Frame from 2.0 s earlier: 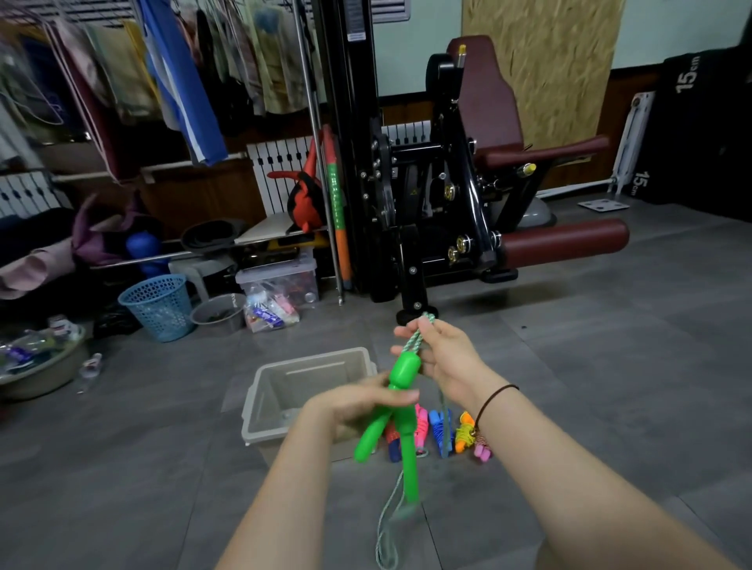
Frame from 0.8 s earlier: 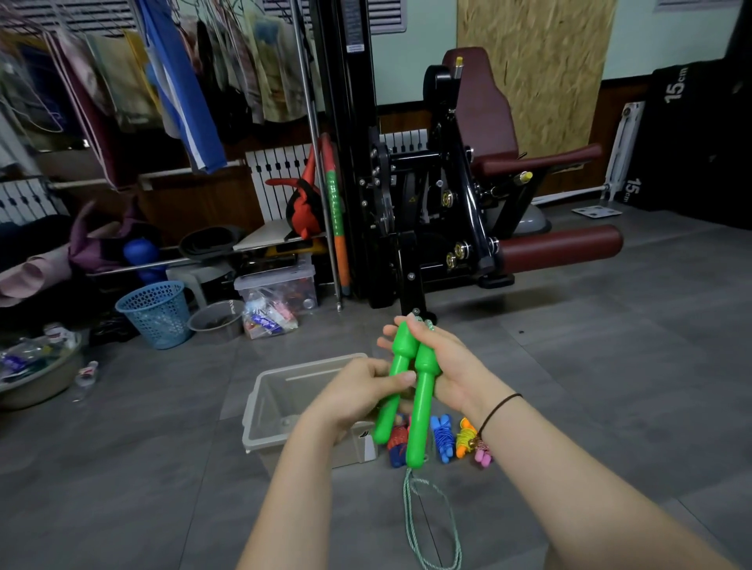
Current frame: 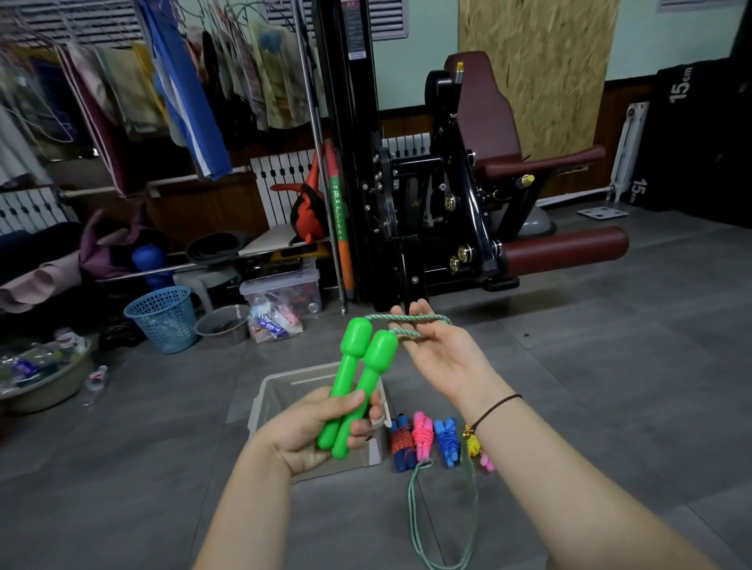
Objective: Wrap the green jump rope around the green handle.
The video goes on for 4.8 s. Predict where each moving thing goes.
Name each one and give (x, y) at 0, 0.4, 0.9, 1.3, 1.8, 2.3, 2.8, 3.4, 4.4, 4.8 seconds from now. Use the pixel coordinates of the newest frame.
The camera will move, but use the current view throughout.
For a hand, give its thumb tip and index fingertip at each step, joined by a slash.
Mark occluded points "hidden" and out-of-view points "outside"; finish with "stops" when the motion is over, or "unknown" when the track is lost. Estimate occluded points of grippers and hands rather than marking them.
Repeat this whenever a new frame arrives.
green-handled jump rope: (356, 385) (320, 344) (323, 349) (340, 401) (258, 381) (334, 362) (300, 381) (293, 407) (204, 407) (135, 417)
left hand: (374, 403)/(381, 405) (339, 334)/(354, 318) (349, 347)/(352, 348) (353, 419)/(351, 422) (284, 375)/(279, 392) (344, 342)/(355, 353) (309, 358)/(313, 371) (322, 399)/(315, 420) (218, 384)/(223, 400) (161, 396)/(171, 413)
right hand: (412, 328)/(413, 305) (354, 344)/(374, 337) (403, 341)/(398, 327) (417, 365)/(412, 346) (416, 331)/(412, 326) (378, 347)/(373, 354) (397, 349)/(403, 360) (398, 328)/(391, 331) (416, 337)/(413, 340) (471, 323)/(467, 325)

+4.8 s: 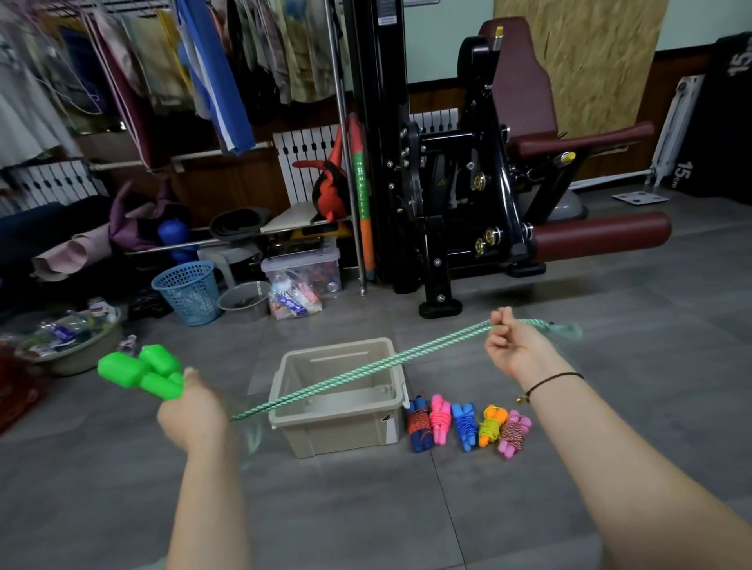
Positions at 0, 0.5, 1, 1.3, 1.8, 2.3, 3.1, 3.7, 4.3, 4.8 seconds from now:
green-handled jump rope: (165, 385) (180, 375) (225, 372) (209, 382) (315, 379) (389, 363) (422, 442) (392, 347) (411, 383) (401, 377)
left hand: (189, 366)/(198, 383) (210, 362)/(214, 375) (248, 366)/(246, 388) (230, 380)/(231, 395) (339, 382)/(337, 392) (411, 375)/(415, 382) (414, 465)/(403, 458) (384, 372)/(379, 360) (397, 374)/(402, 366) (369, 342)/(393, 365)
right hand: (503, 307)/(500, 309) (550, 298)/(546, 303) (568, 319)/(580, 331) (570, 326)/(583, 338) (508, 354)/(503, 346) (419, 333)/(404, 307) (417, 434)/(446, 432) (445, 356)/(438, 366) (441, 377)/(446, 386) (452, 343)/(463, 361)

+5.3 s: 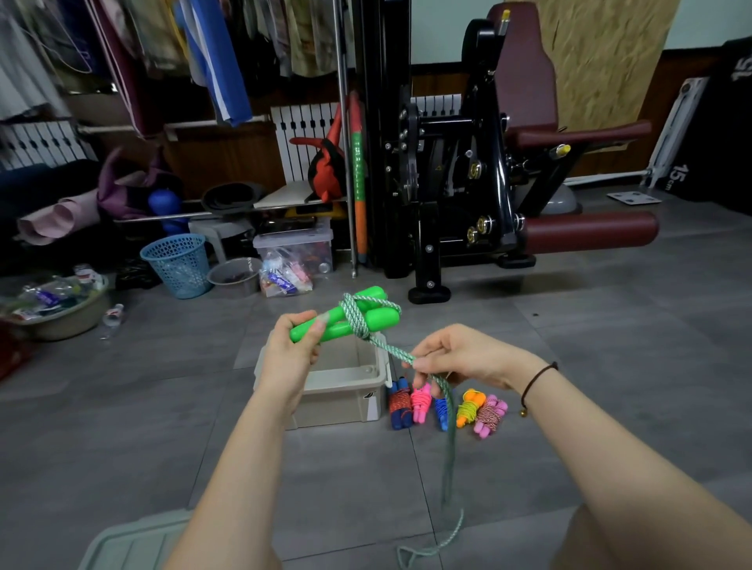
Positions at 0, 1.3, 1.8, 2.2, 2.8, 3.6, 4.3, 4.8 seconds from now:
green-handled jump rope: (350, 317) (334, 298) (378, 337) (399, 353) (334, 300) (395, 353) (360, 322) (402, 353)
left hand: (321, 319)/(315, 316) (308, 309)/(306, 304) (360, 332)/(360, 327) (372, 343)/(373, 332) (313, 308)/(309, 303) (365, 346)/(366, 335) (347, 321)/(346, 316) (377, 347)/(371, 335)
right hand: (414, 366)/(408, 370) (419, 355)/(413, 372) (378, 309)/(402, 321) (407, 290)/(431, 305) (409, 382)/(409, 400) (407, 309)/(434, 326) (407, 442)/(396, 448) (447, 287)/(457, 308)

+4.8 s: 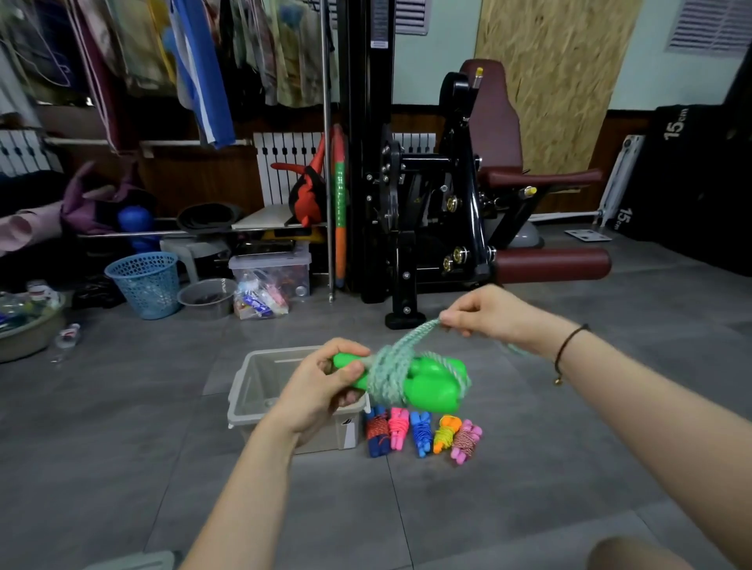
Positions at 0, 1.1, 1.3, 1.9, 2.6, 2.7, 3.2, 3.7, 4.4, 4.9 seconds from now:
green-handled jump rope: (397, 376) (416, 380) (393, 337) (430, 424) (427, 404) (424, 411) (419, 401) (416, 367) (406, 365) (431, 381)
left hand: (376, 369)/(368, 358) (394, 365)/(390, 362) (368, 343)/(369, 336) (417, 394)/(425, 377) (415, 349)/(422, 345) (411, 349)/(422, 360) (405, 335)/(420, 328) (383, 319)/(394, 325) (362, 353)/(378, 364) (417, 404)/(417, 403)
right hand: (437, 314)/(447, 333) (421, 351)/(428, 358) (409, 381)/(405, 385) (418, 398)/(422, 391) (417, 334)/(421, 349) (420, 333)/(426, 352) (427, 342)/(445, 316) (435, 345)/(418, 379) (434, 331)/(445, 326) (435, 330)/(436, 329)

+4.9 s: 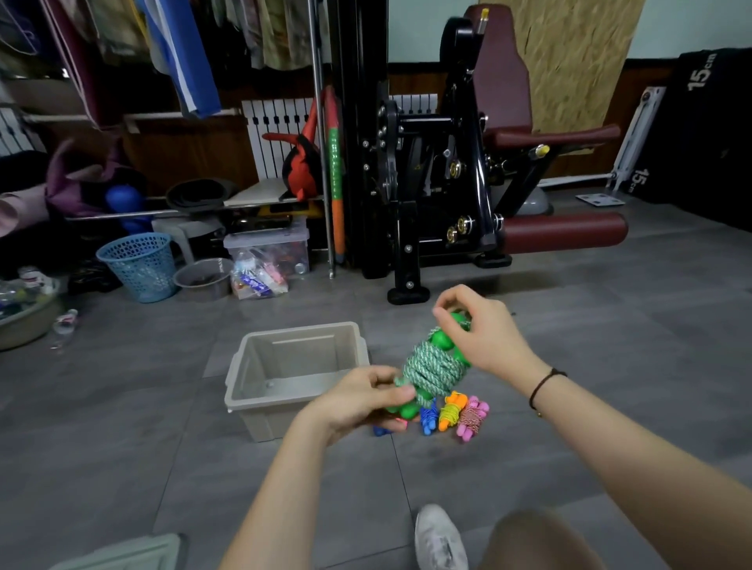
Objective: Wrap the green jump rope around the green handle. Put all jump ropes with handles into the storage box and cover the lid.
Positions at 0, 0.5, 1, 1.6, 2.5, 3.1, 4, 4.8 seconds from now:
green-handled jump rope: (432, 368) (389, 321) (359, 332) (340, 350) (279, 393) (289, 379) (296, 361) (296, 361)
red jump rope with blue handles: (381, 427) (381, 427) (381, 427) (381, 427) (381, 427) (381, 427) (386, 392) (335, 330)
left hand: (417, 395)/(417, 391) (382, 347)/(384, 325) (360, 358)/(354, 342) (345, 364)/(336, 354) (270, 405)/(279, 401) (303, 362)/(297, 354) (378, 355)/(371, 335) (338, 329)/(339, 327)
right hand: (435, 311)/(437, 310) (388, 293)/(393, 295) (362, 350)/(363, 338) (349, 356)/(359, 341) (353, 368)/(364, 345) (351, 363)/(364, 343) (368, 395)/(390, 381) (347, 364)/(361, 340)

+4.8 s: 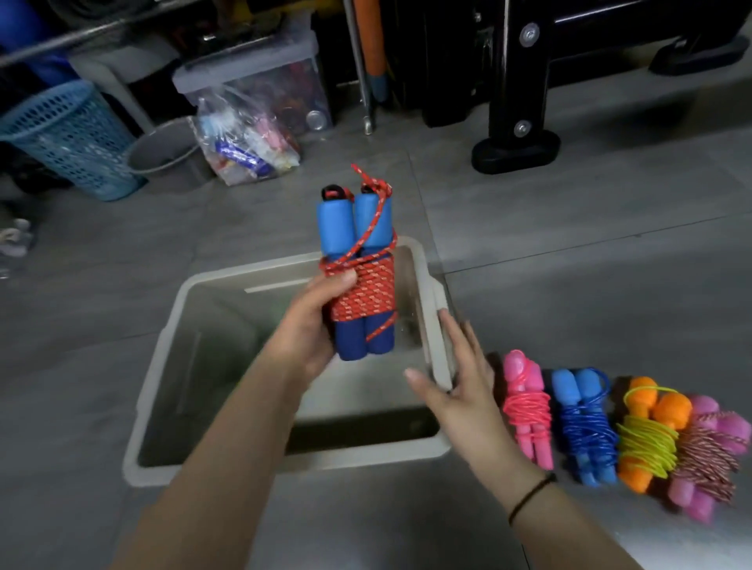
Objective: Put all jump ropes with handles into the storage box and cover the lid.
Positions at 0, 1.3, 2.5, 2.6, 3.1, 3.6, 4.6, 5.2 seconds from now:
red jump rope with blue handles: (360, 286) (293, 366) (381, 369) stops
bright pink jump rope: (526, 409) (526, 409) (528, 386) (555, 363) (499, 315) (422, 338) (416, 356) (437, 359)
left hand: (368, 281)/(374, 270) (295, 420)/(337, 358) (497, 328)/(455, 284) (487, 317)/(453, 275) (503, 288)/(530, 308) (430, 314)/(433, 322) (472, 348)/(477, 310) (569, 422)/(542, 332)
right hand: (400, 374)/(435, 303) (417, 357)/(417, 312) (517, 408)/(535, 387) (537, 377)/(545, 368) (481, 358)/(512, 310) (544, 331)/(526, 319) (575, 335)/(538, 337) (565, 422)/(612, 372)

